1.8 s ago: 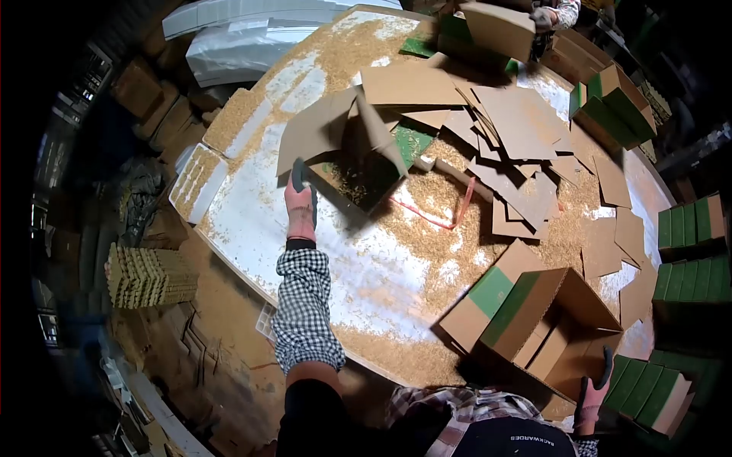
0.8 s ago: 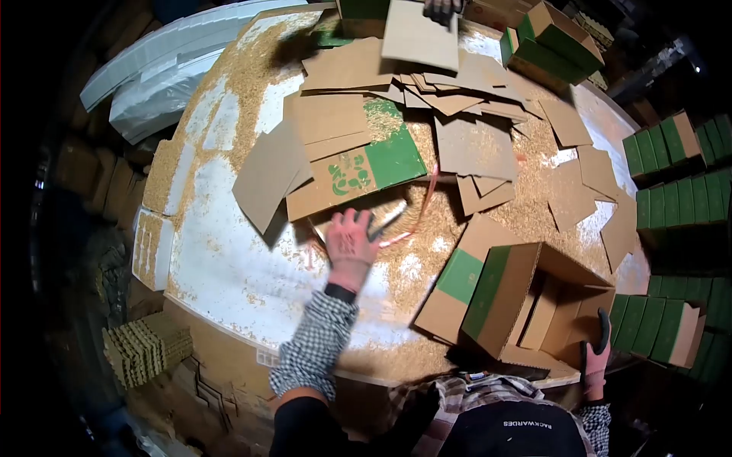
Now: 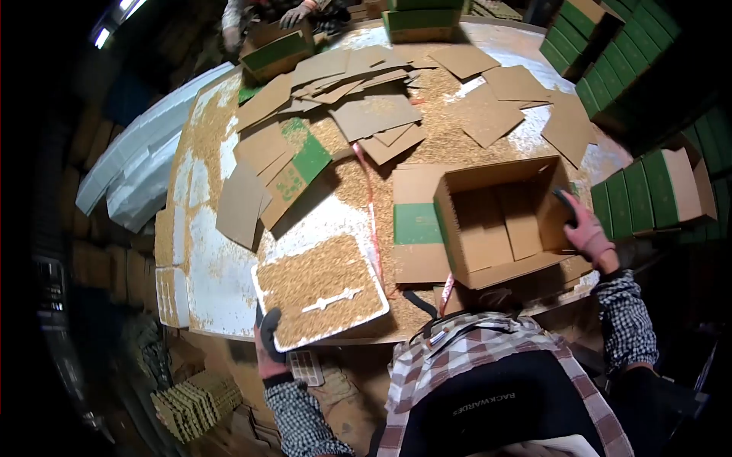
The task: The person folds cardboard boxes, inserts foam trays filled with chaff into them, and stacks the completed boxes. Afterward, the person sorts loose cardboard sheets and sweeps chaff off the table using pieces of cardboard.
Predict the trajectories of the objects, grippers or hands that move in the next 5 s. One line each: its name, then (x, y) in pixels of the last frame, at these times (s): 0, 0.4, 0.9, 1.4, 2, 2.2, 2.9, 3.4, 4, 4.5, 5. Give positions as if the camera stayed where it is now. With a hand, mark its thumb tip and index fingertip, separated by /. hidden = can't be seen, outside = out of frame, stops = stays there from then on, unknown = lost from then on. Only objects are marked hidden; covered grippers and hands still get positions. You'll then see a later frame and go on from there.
green and brown cardboard box: (503, 221) (511, 300) (495, 204) (484, 208) (501, 217) (490, 221) (708, 178) (699, 192) (705, 188) stops
green and brown cardboard box: (419, 224) (419, 224) (419, 224) (419, 224) (419, 224) (419, 224) (419, 224) (419, 224) (466, 225) (473, 236) (483, 213)
white foam tray with chaff: (320, 292) (540, 218) (493, 215) (497, 217) hidden hidden hidden hidden hidden hidden hidden
brown cardboard sheet: (568, 129) (568, 129) (568, 129) (591, 88) (504, 221) (496, 227) (710, 173) (700, 181) hidden hidden hidden
left hand: (276, 309)/(278, 288) (464, 263)/(454, 222) (457, 237)/(442, 212) (459, 229)/(443, 220) (427, 218)/(418, 189) (457, 226)/(443, 209) (701, 184)/(697, 166) (702, 205)/(698, 183) (483, 275)/(473, 244) (482, 283)/(479, 236) (478, 264)/(461, 216)
right hand: (568, 223)/(561, 186) (551, 238)/(550, 193) (574, 147)/(590, 135) (592, 129)/(595, 121) (559, 201)/(552, 179) (516, 218)/(524, 191) (700, 239)/(697, 232) (696, 237)/(698, 230) (580, 270)/(587, 251) (628, 198)/(619, 160) (549, 183)/(556, 147)

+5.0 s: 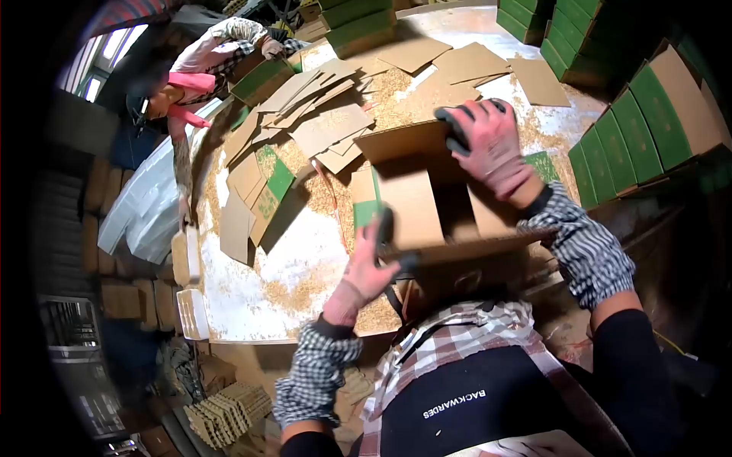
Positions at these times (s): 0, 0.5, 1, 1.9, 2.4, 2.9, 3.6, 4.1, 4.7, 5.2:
green and brown cardboard box: (446, 200) (418, 193) (432, 214) (507, 231) (489, 221) (527, 200) (495, 223) (523, 187) (454, 220) (442, 212)
green and brown cardboard box: (364, 200) (364, 200) (364, 200) (364, 200) (364, 200) (400, 193) (421, 168) stops
white foam tray with chaff: (192, 313) (192, 313) (192, 313) (238, 295) (307, 273) (307, 273) (307, 273) (307, 273) (293, 262) (321, 234)
pile of flattened green boxes: (540, 171) (540, 171) (540, 171) (540, 171) (540, 171) (412, 249) (561, 192) stops
red plastic strap: (334, 200) (334, 200) (334, 200) (334, 200) (334, 200) (334, 200) (334, 200) (332, 165) (341, 167) (341, 167)
left hand: (400, 252)/(377, 208) (401, 209)/(400, 167) (449, 292)/(447, 280) (256, 287)/(246, 282) (408, 328)/(389, 310) (397, 252)/(381, 242) (399, 321)/(365, 301) (355, 194)/(344, 175) (302, 268)/(277, 255) (289, 266)/(289, 258)
right hand: (455, 156)/(452, 117) (488, 259)/(498, 216) (542, 199)/(553, 171) (542, 201)/(559, 183) (552, 197)/(563, 179) (568, 204)/(578, 184) (550, 194)/(560, 173) (552, 200)/(560, 172) (519, 191)/(514, 159) (514, 187)/(506, 166)

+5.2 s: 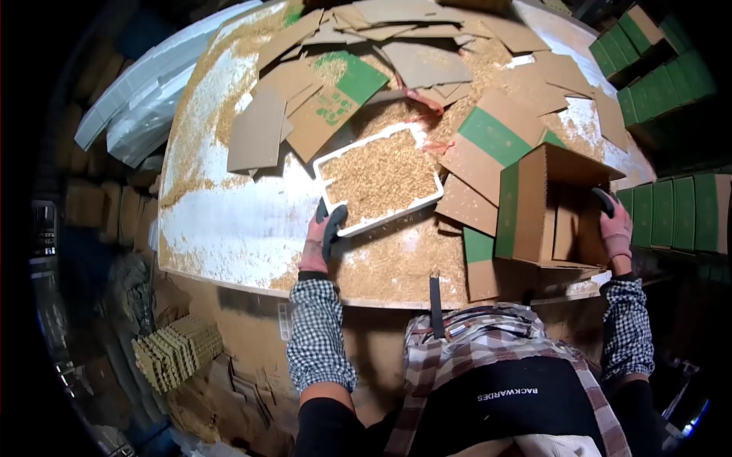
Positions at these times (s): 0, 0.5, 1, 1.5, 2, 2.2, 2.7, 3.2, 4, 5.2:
green and brown cardboard box: (555, 208) (602, 222) (606, 273) (583, 200) (605, 197) (640, 205) (591, 207) (557, 208) (729, 222) (729, 222)
green and brown cardboard box: (492, 143) (492, 143) (492, 143) (492, 143) (492, 143) (492, 143) (492, 143) (492, 143) (492, 143) (551, 226)
white foam tray with chaff: (379, 178) (350, 214) (573, 186) (561, 207) (597, 195) (597, 195) hidden hidden hidden hidden
brown cardboard sheet: (611, 119) (611, 119) (611, 119) (607, 122) (598, 89) (512, 214) (537, 207) (500, 207) hidden hidden
left hand: (339, 208)/(335, 197) (313, 277)/(318, 250) (572, 220)/(576, 180) (550, 235)/(545, 208) (574, 189)/(555, 162) (624, 202)/(625, 169) (583, 236)/(598, 203) (531, 199)/(532, 193) (731, 242)/(731, 220) (595, 227)/(613, 193)
right hand: (604, 210)/(603, 190) (622, 230)/(630, 195) (602, 228)/(615, 187) (612, 125)/(625, 122) (659, 171)/(661, 162) (592, 253)/(593, 248) (615, 215)/(622, 190) (583, 223)/(591, 195) (712, 301)/(716, 291) (638, 200)/(672, 178)

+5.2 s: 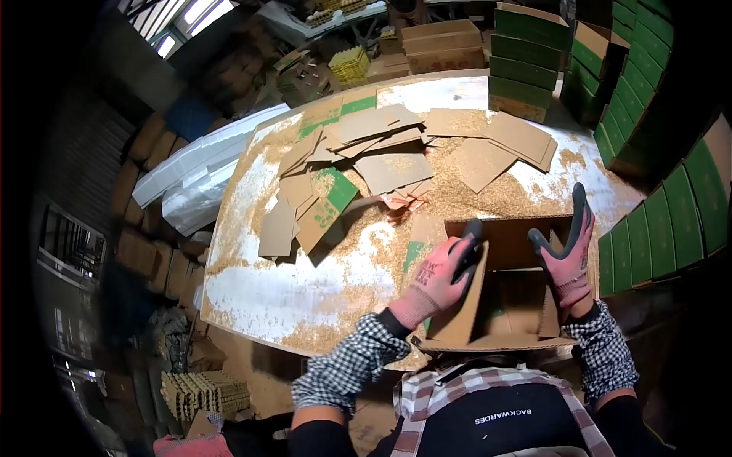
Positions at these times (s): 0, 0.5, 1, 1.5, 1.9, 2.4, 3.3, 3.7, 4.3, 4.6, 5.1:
green and brown cardboard box: (503, 286) (498, 260) (482, 236) (513, 266) (512, 261) (512, 254) (505, 329) (509, 321) (513, 263) (516, 266) (520, 275)
white foam tray with chaff: hidden hidden hidden hidden (355, 213) (348, 284) (518, 255) (504, 251) (507, 270) (507, 270) hidden
brown cardboard sheet: hidden hidden hidden hidden hidden (383, 219) (383, 219) (383, 219) (390, 215) (407, 212) (505, 267)
flattened green box with cardboard sheets: (320, 208) (320, 208) (320, 208) (320, 208) (317, 204) (266, 277) stops
left hand: (468, 274)/(476, 242) (456, 298)/(444, 255) (489, 253)/(491, 219) (398, 240)/(392, 225) (353, 211)/(348, 207) (316, 267)/(299, 264) (439, 247)/(448, 230) (453, 252)/(456, 227) (403, 236)/(399, 212) (383, 238)/(385, 222) (492, 309)/(509, 294)
right hand: (541, 238)/(577, 197) (533, 233)/(540, 206) (518, 313)/(548, 273) (553, 285)/(575, 261) (558, 278)/(576, 249) (568, 268)/(579, 233) (560, 265)/(556, 245) (547, 299)/(563, 234) (570, 296)/(574, 255) (567, 288)/(572, 258) (569, 283)/(575, 259)

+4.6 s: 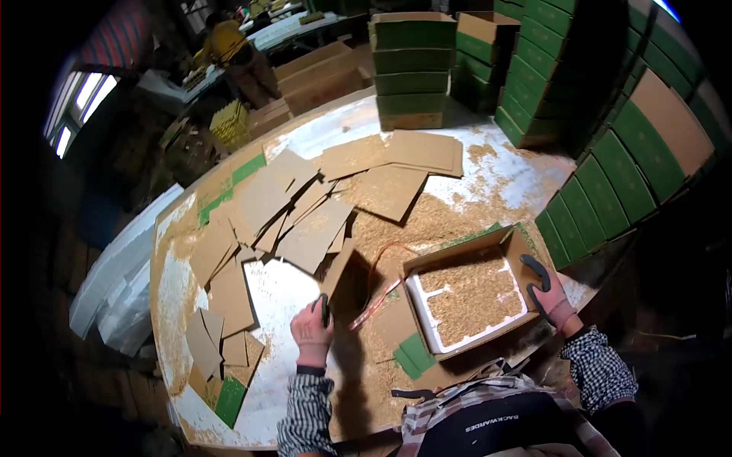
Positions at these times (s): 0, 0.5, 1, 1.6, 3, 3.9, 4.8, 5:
green and brown cardboard box: (475, 291) (487, 299) (504, 296) (480, 303) (678, 116) hidden (615, 43) (615, 43)
brown cardboard sheet: (337, 272) (460, 291) (461, 289) (451, 294) (674, 97) hidden hidden hidden
pile of flattened green boxes: (406, 337) (406, 337) (406, 337) (406, 337) (406, 337) (480, 305) (420, 325) (408, 329)
stack of green boxes: (612, 189) (612, 189) (612, 189) (612, 189) (625, 202) (579, 121) stops
left hand: (329, 316)/(323, 299) (474, 346)/(482, 324) (493, 335)/(507, 314) (489, 342)/(489, 323) (695, 181)/(698, 143) (518, 302)/(500, 289) unknown
right hand: (533, 289)/(527, 260) (533, 284)/(530, 259) (524, 284)/(523, 254) (504, 299)/(509, 265) (591, 260)/(596, 250) (546, 267)/(548, 252) unknown

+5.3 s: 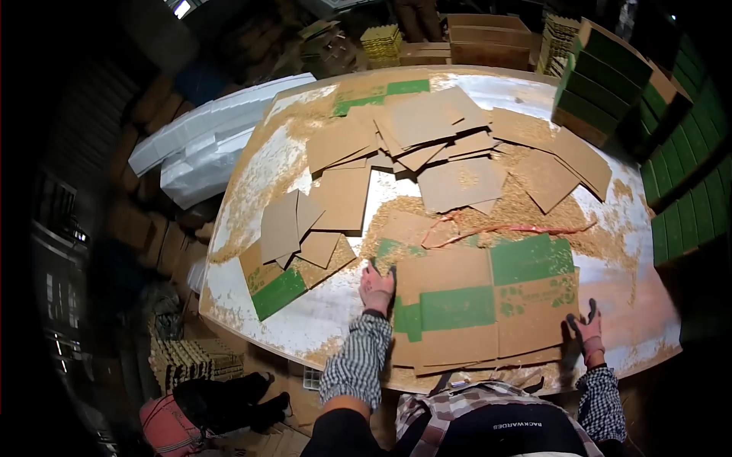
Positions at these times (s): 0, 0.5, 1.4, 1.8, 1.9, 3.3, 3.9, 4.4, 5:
flattened green box with cardboard sheets: (292, 274) (299, 278) (278, 285) stops
pile of flattened green boxes: (483, 300) (494, 325) stops
bunch of loose cardboard sheets: (406, 135) (398, 136) (415, 177) (400, 222) (399, 216) (428, 235) stops
bunch of loose cardboard sheets: (555, 163) (555, 163) (555, 163) (555, 163) (571, 166) (479, 163) (506, 120) (470, 166) (408, 226)
brown cardboard sheet: (341, 200) (341, 200) (341, 200) (341, 200) (341, 200) (341, 200) (341, 200) (344, 199) (352, 190)
left hand: (388, 271)/(372, 263) (274, 232)/(256, 231) (363, 185)/(376, 185) (341, 192)/(337, 182) (338, 175)/(335, 164) (473, 116)/(465, 114) (375, 103)/(372, 96) (335, 212)/(318, 205) (351, 216)/(344, 201)
right hand: (567, 317)/(583, 296) (448, 119)/(461, 130) (449, 156)/(467, 143) (544, 167)/(568, 156) (561, 166)/(588, 160) (501, 167)/(524, 151) (545, 123)/(527, 119) (490, 160)/(491, 156) (425, 198)/(431, 194)

